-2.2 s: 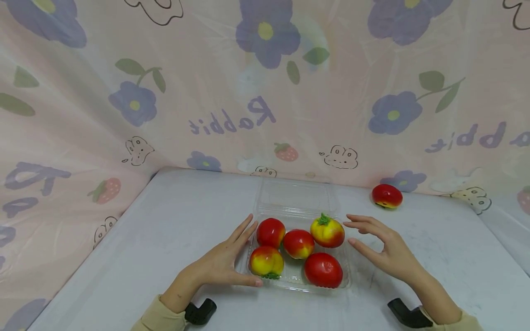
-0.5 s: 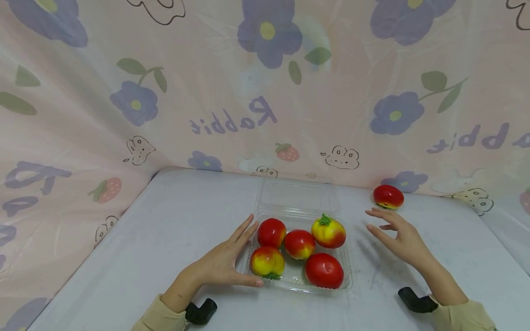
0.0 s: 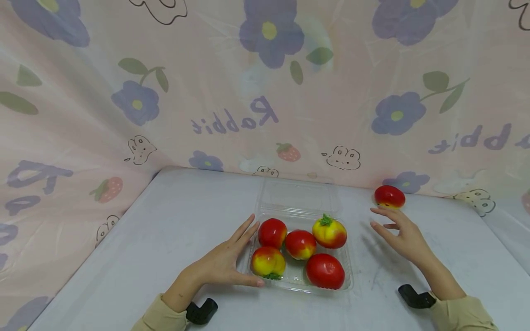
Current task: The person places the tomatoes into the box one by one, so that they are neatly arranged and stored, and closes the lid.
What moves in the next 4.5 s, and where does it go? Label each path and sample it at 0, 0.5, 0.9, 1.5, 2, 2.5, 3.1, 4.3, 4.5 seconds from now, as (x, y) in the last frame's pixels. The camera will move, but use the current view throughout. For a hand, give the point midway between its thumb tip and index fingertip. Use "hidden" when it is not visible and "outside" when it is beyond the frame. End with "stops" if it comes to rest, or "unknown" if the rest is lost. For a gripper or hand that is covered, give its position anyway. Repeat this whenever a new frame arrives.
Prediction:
right hand: (375, 219) (384, 211) (388, 203) (389, 196) (388, 195) (391, 195) (391, 194) (387, 194) (386, 195)

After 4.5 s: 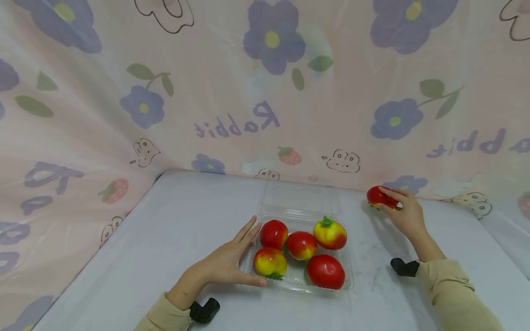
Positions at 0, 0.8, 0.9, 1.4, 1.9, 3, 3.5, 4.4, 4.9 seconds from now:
red tomato: (382, 198) (375, 202) (375, 203) (373, 205) (368, 205) (357, 207) (352, 208) (340, 212) (333, 219)
right hand: (385, 198) (381, 204) (381, 205) (378, 208) (373, 211) (363, 214) (359, 214) (349, 222) (341, 228)

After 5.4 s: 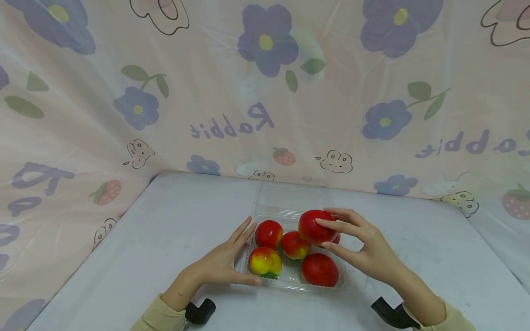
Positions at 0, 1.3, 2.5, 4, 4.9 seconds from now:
red tomato: (317, 227) (304, 252) (294, 258) (296, 262) (296, 262)
right hand: (325, 236) (310, 262) (298, 271) (320, 242) (335, 217)

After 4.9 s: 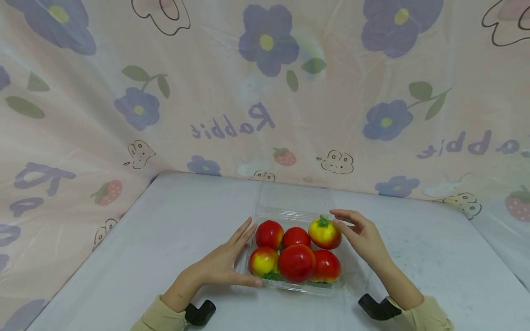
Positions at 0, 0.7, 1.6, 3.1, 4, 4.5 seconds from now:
right hand: (336, 218) (338, 211) (334, 212) (338, 204) (342, 202) (351, 207)

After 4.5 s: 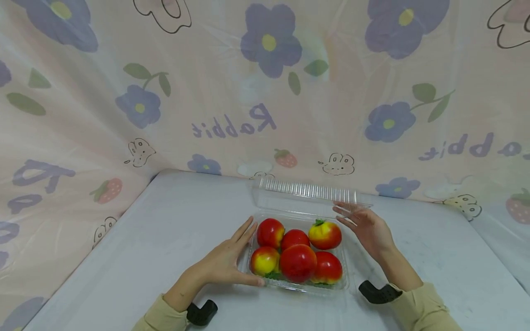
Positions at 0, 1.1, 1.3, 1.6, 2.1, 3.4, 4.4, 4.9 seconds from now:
clear plastic box with hinged lid: (300, 237) (300, 244) (300, 245) (299, 246) (300, 248) stops
left hand: (263, 252) (261, 246) (256, 238) (255, 228) (260, 229) (256, 237) (252, 250) (251, 252)
right hand: (351, 207) (346, 210) (344, 212) (344, 215) (344, 220) (351, 241) (358, 259) (356, 264)

